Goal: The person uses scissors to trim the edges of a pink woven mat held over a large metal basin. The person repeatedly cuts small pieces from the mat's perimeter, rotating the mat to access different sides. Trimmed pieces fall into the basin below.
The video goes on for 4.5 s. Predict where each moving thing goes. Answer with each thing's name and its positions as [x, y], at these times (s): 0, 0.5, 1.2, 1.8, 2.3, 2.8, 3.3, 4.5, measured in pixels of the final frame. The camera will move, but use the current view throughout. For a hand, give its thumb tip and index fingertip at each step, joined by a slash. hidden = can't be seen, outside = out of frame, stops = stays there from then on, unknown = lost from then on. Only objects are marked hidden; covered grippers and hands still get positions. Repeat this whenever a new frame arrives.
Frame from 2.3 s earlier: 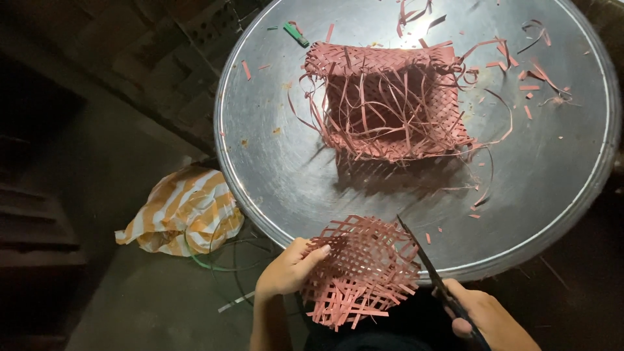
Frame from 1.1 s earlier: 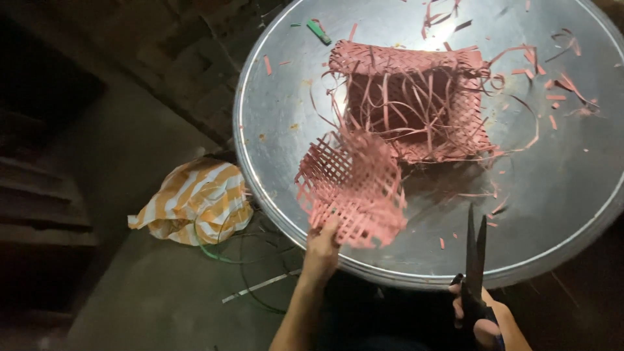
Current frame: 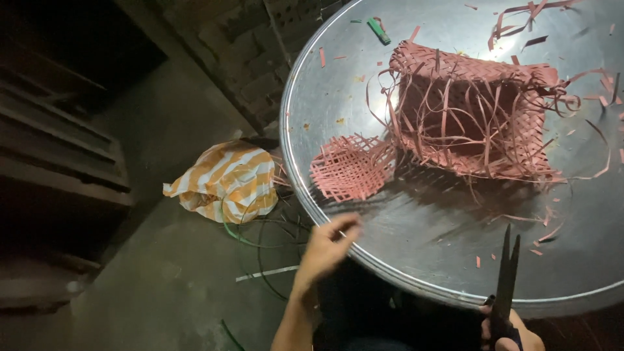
small round pink woven mat: [351, 169] [353, 168] [360, 177] [360, 196] [371, 192] [453, 235] [446, 249] [422, 230]
large black scissors: [503, 297] [504, 302] [491, 301] [485, 300] [495, 289] [559, 279] [558, 273] [486, 284]
left hand: [359, 230]/[360, 215] [320, 170]/[307, 161] [331, 172]/[315, 159] [329, 199]/[328, 198] [373, 237]/[361, 215] [437, 302]/[436, 256] [400, 245]/[406, 244] [378, 248]/[371, 262]
right hand: [493, 325]/[480, 312] [495, 326]/[479, 315] [487, 337]/[469, 316] [484, 325]/[467, 315] [493, 319]/[474, 273] [482, 272]/[487, 264] [487, 283]/[493, 275] [481, 309]/[464, 297]

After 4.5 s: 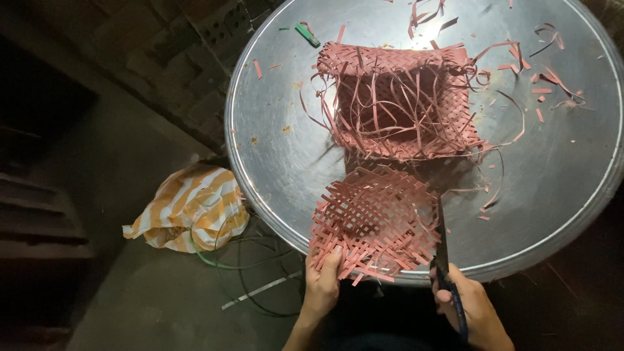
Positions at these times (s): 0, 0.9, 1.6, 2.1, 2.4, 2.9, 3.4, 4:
small round pink woven mat: [375, 224] [380, 232] [379, 236] [369, 226] [365, 222] [365, 223] [362, 221] [357, 222]
large black scissors: [443, 261] [447, 260] [446, 261] [451, 258] [436, 269] [434, 268] [429, 267] [426, 277]
left hand: [338, 251]/[333, 267] [339, 256]/[321, 242] [338, 258]/[326, 249] [329, 253]/[320, 248] [330, 254]/[324, 264] [333, 256]/[323, 251] [330, 253]/[335, 269] [329, 262]/[320, 258]
right hand: [441, 288]/[428, 278] [448, 287]/[438, 288] [439, 285]/[444, 277] [452, 284]/[430, 265] [452, 296]/[421, 287] [436, 295]/[423, 286] [425, 296]/[422, 289] [439, 298]/[407, 275]

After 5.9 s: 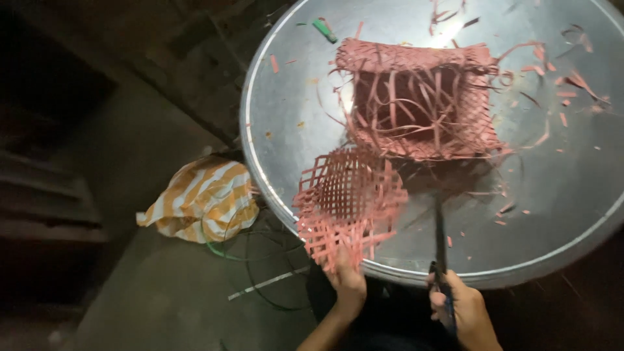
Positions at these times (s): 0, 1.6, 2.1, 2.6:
small round pink woven mat: [349, 207] [288, 131] [291, 128] [309, 146]
large black scissors: [441, 265] [516, 270] [523, 275] hidden
left hand: [339, 252]/[324, 249] [306, 185]/[288, 181] [261, 139]/[247, 138] [268, 157]/[255, 155]
right hand: [435, 291]/[426, 284] [501, 274]/[462, 273] [490, 283]/[484, 281] unknown

